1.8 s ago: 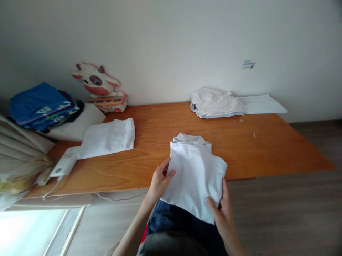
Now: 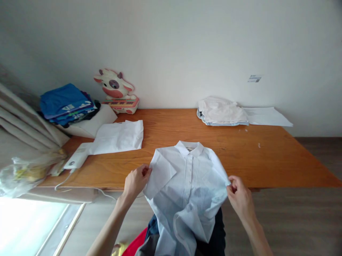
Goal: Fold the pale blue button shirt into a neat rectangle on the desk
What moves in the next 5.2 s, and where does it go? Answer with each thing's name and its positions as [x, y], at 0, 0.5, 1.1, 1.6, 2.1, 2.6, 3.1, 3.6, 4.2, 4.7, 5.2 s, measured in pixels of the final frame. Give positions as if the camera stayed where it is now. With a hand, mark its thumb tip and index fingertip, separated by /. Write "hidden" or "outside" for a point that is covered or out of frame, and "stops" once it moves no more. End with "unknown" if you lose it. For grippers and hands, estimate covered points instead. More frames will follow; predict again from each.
pale blue button shirt: [187, 191] [188, 191] [189, 194] [188, 193] [188, 207] [187, 208] [187, 205] [188, 196] [190, 178] [190, 181] [190, 184]
left hand: [150, 170]/[149, 172] [161, 178]/[163, 178] [150, 178]/[149, 180] [182, 210]/[185, 211] [151, 222]/[148, 224] outside/[154, 227] [155, 232]/[159, 226] [182, 166]/[182, 156] [185, 150]/[184, 141] [184, 145]/[180, 136] [173, 164]/[168, 150]
right hand: [230, 185]/[228, 179] [213, 186]/[211, 175] [256, 180]/[254, 190] [185, 222]/[183, 207] [227, 229]/[238, 250] [222, 237]/[227, 236] [227, 226]/[226, 227] [206, 169]/[208, 156] [198, 152]/[199, 142] [199, 148]/[201, 139] [230, 171]/[234, 163]

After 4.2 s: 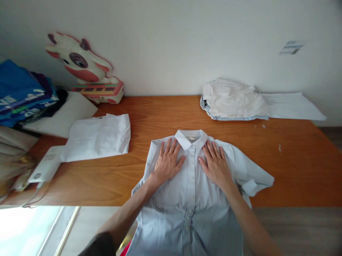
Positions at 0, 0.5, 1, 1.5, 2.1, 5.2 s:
pale blue button shirt: [190, 191] [191, 194] [191, 207] [192, 219] [195, 232] hidden
left hand: [185, 157]/[183, 143] [183, 150]/[178, 136] [168, 177]/[161, 159] [127, 170]/[131, 172] [142, 183]/[145, 162] unknown
right hand: [201, 159]/[203, 145] [203, 153]/[205, 140] [245, 188]/[249, 175] [265, 204]/[260, 198] [294, 218]/[282, 195] unknown

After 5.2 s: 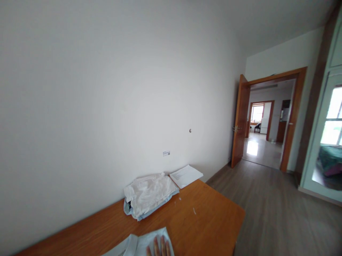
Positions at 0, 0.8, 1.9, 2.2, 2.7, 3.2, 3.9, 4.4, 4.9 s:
pale blue button shirt: [138, 247] [138, 247] [138, 247] [138, 247] outside outside outside outside outside

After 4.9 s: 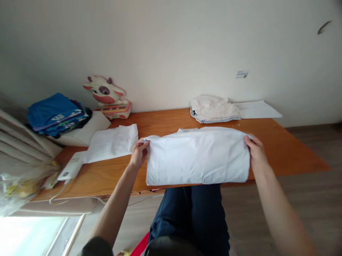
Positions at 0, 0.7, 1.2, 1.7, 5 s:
pale blue button shirt: [197, 158] [189, 156] [189, 156] [190, 154] [191, 189]
left hand: [151, 142]/[150, 141] [156, 146]/[152, 138] [154, 146]/[156, 141] [158, 148]/[155, 137] outside
right hand: [242, 138]/[242, 136] [224, 145]/[224, 135] [226, 146]/[222, 139] [225, 148]/[227, 133] [183, 145]/[181, 142]

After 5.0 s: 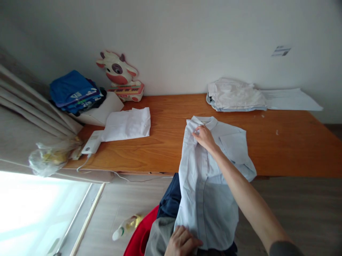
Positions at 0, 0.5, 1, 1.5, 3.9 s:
left hand: [196, 250]/[203, 242] [187, 238]/[194, 212] [180, 237]/[189, 234] unknown
right hand: [197, 133]/[195, 129] [200, 136]/[193, 129] [200, 135]/[195, 126] [190, 139]/[191, 128] [214, 238]/[204, 205]

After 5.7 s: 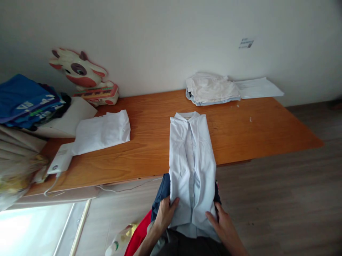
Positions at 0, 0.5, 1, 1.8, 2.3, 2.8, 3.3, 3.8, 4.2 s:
pale blue button shirt: [192, 173] [194, 177] [195, 177] [194, 178] [193, 176] [194, 177] [193, 155] [192, 143] [191, 143]
left hand: [178, 198]/[177, 205] [175, 207]/[177, 206] [175, 215]/[174, 206] [166, 216]/[178, 208] [168, 209]/[180, 205] [174, 212]/[179, 202] [179, 165]/[177, 169] [175, 127]/[169, 118] [173, 154]/[163, 139]
right hand: [208, 210]/[209, 207] [217, 217]/[215, 221] [214, 216]/[216, 223] [221, 224]/[211, 214] [221, 216]/[207, 212] unknown

